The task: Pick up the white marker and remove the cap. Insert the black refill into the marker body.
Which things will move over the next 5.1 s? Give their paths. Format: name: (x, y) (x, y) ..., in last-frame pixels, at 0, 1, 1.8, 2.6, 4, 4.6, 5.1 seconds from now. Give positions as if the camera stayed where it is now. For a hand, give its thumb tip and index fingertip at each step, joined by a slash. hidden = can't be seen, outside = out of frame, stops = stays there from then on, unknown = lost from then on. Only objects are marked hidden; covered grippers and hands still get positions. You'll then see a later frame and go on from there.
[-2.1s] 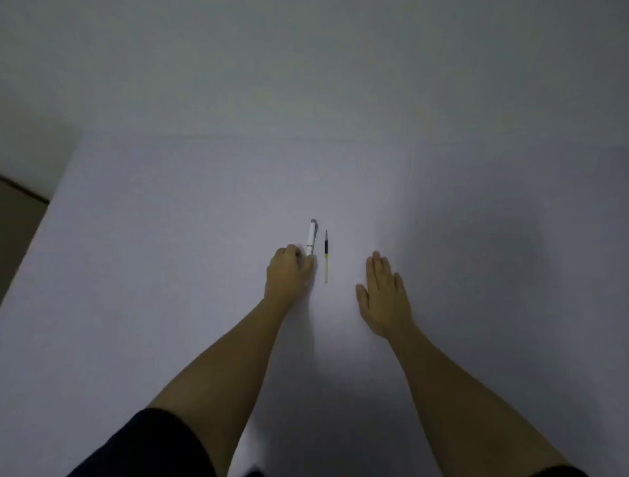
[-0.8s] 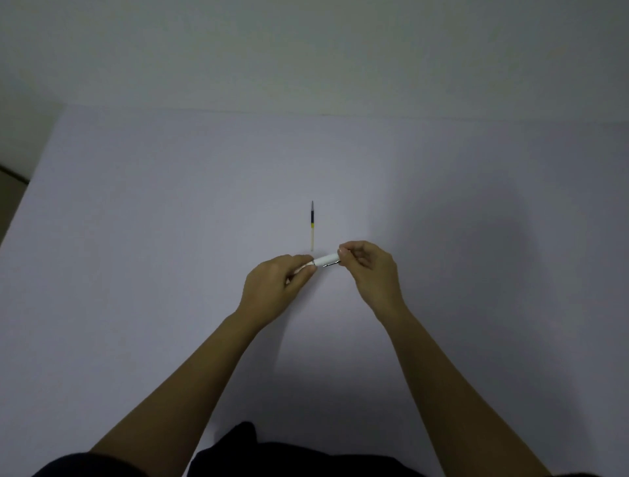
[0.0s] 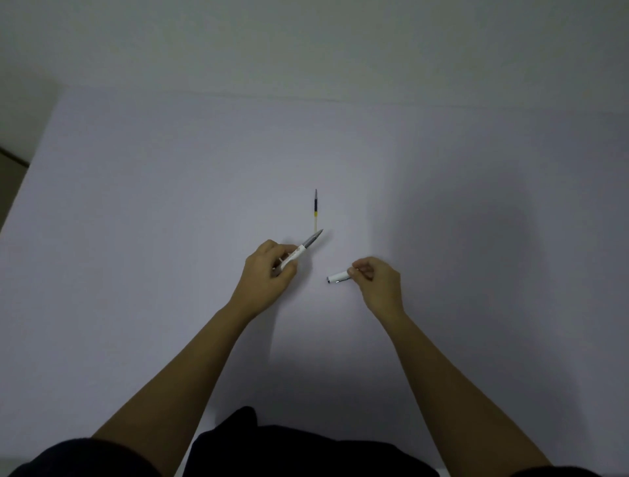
white pen barrel: (289, 260) (310, 258) (313, 271) (311, 272) (306, 269) (308, 271) (308, 264)
silver pen tip section: (313, 238) (345, 251) (351, 269) (351, 268) (350, 256) stops
left hand: (292, 260)/(300, 251) (309, 264)/(313, 251) (308, 279)/(309, 264) (307, 277)/(311, 268) (303, 272)/(311, 264) (305, 273)/(310, 271) (304, 269)/(309, 263)
right hand: (352, 269)/(353, 266) (342, 248)/(340, 248) (338, 276)/(341, 267) (340, 258)/(339, 270) (342, 261)/(337, 246) (342, 258)/(343, 253) (338, 257)/(340, 247)

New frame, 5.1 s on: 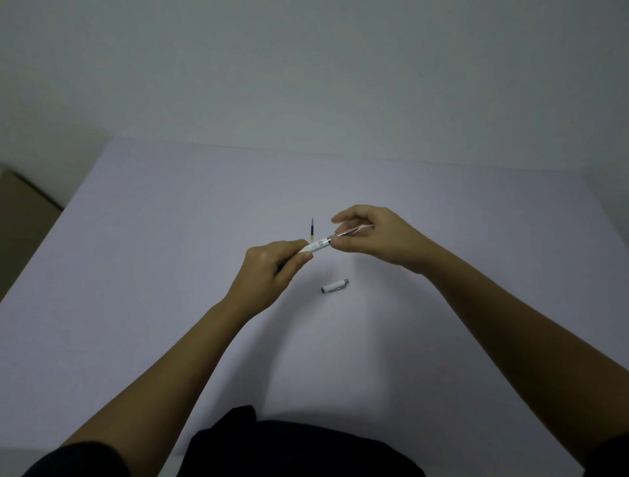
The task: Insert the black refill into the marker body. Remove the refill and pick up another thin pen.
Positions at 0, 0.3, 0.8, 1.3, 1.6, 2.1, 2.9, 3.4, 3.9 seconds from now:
white pen barrel: (309, 249) (306, 247) (312, 254) (309, 261) (303, 255) (301, 251) (305, 251) (298, 251) (291, 229)
silver pen tip section: (341, 235) (339, 230) (334, 224) (332, 211) (354, 239) (341, 294) stops
white refill: hidden hidden hidden (320, 238) (314, 231) (310, 226) (313, 227) (340, 216) (325, 235)
left hand: (305, 251)/(309, 249) (303, 249)/(307, 251) (317, 253)/(315, 249) (312, 264)/(304, 269) (306, 257)/(297, 269) (304, 251)/(297, 261) (309, 250)/(301, 262) (301, 252)/(289, 268) (294, 227)/(289, 240)
right hand: (331, 236)/(332, 232) (336, 236)/(333, 219) (327, 220)/(332, 203) (331, 206)/(330, 204) (355, 234)/(350, 235) (341, 286)/(343, 295) (315, 223)/(309, 224) (342, 207)/(338, 206) (322, 231)/(327, 228)

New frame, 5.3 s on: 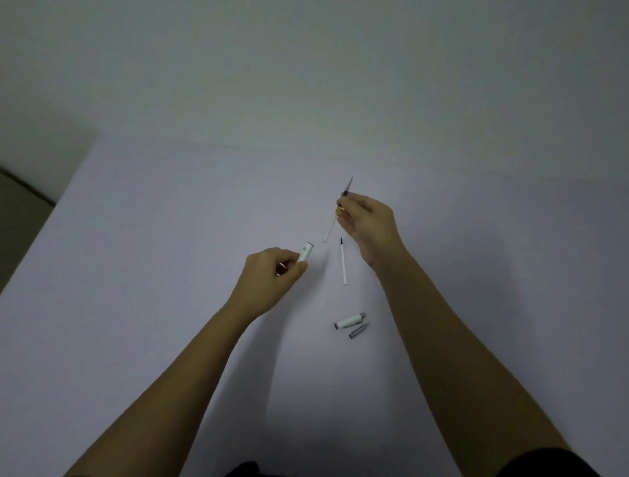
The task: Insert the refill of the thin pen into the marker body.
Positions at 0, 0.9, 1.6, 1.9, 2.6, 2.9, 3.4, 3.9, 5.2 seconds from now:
white pen barrel: (302, 258) (316, 268) (311, 262) (311, 259) (318, 280) (318, 282) (323, 282) (322, 282) (317, 286)
silver pen tip section: (359, 330) (359, 330) (359, 330) (363, 330) (391, 252) (385, 244) (385, 245) (383, 246) (358, 276)
black and yellow refill: (338, 209) hidden (363, 357) (358, 322) (368, 317) (369, 329) (382, 343) (382, 352) hidden
left hand: (304, 261)/(302, 265) (318, 272)/(317, 270) (309, 269)/(313, 271) (308, 265)/(311, 266) (310, 285)/(313, 289) (310, 288)/(315, 290) (317, 286)/(316, 293) (315, 286)/(317, 292) (307, 289)/(307, 303)
right hand: (342, 200)/(342, 196) (346, 224)/(337, 223) (363, 325)/(377, 320) (357, 332)/(372, 323) (402, 246)/(406, 241) (396, 239)/(400, 233) (398, 239)/(402, 234) (394, 239)/(398, 234) (365, 284)/(359, 271)

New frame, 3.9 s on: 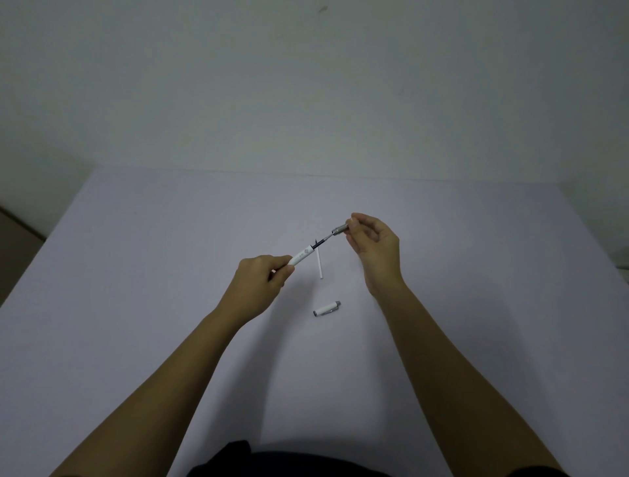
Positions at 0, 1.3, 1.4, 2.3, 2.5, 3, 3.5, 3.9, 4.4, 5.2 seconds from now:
white pen barrel: (295, 261) (289, 260) (289, 262) (282, 258) (281, 262) (282, 263) (282, 265) (287, 267) (287, 261) (290, 255)
silver pen tip section: (342, 228) (322, 251) (322, 251) (315, 246) (314, 252) (315, 251) (318, 255) (324, 257) (323, 247) (322, 242)
left hand: (289, 264)/(291, 271) (281, 263)/(282, 275) (281, 264)/(285, 272) (273, 262)/(277, 266) (271, 265)/(276, 268) (274, 267)/(275, 272) (273, 267)/(276, 275) (278, 271)/(280, 278) (279, 266)/(282, 272) (281, 258)/(285, 263)
right hand: (350, 221)/(352, 216) (328, 255)/(322, 244) (327, 252)/(320, 243) (313, 253)/(315, 236) (314, 253)/(316, 251) (309, 257)/(313, 251) (309, 261)/(312, 254) (317, 261)/(317, 253) (319, 252)/(319, 246) (323, 230)/(327, 245)

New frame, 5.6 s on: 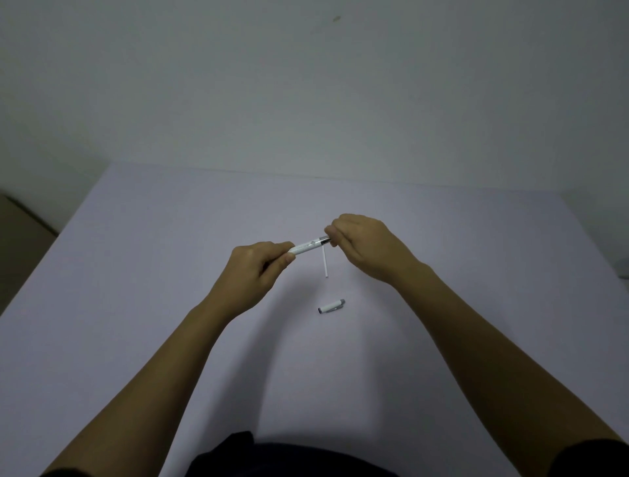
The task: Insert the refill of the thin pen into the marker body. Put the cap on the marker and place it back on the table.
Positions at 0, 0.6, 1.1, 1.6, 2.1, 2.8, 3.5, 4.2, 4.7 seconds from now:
white pen barrel: (300, 249) (295, 246) (289, 255) (289, 253) (286, 259) (280, 262) (294, 268) (301, 267) (305, 260)
white pen cap with clip: (331, 306) (331, 306) (331, 306) (330, 304) (336, 261) (337, 246) (322, 237) (312, 237) (309, 234)
silver pen tip section: (327, 239) (326, 235) (318, 240) (318, 239) (313, 247) (309, 253) hidden hidden hidden
left hand: (290, 252)/(295, 255) (287, 253)/(292, 248) (280, 259)/(282, 265) (282, 255)/(285, 262) (277, 262)/(283, 266) (272, 265)/(276, 273) (292, 276)/(284, 285) (302, 272)/(291, 286) (307, 263)/(301, 273)
right hand: (329, 229)/(330, 239) (321, 237)/(319, 235) (342, 218)/(330, 217) (336, 305)/(336, 298) (341, 268)/(340, 262) (342, 250)/(337, 243) (327, 234)/(323, 228) (326, 231)/(329, 227) (335, 281)/(345, 262)

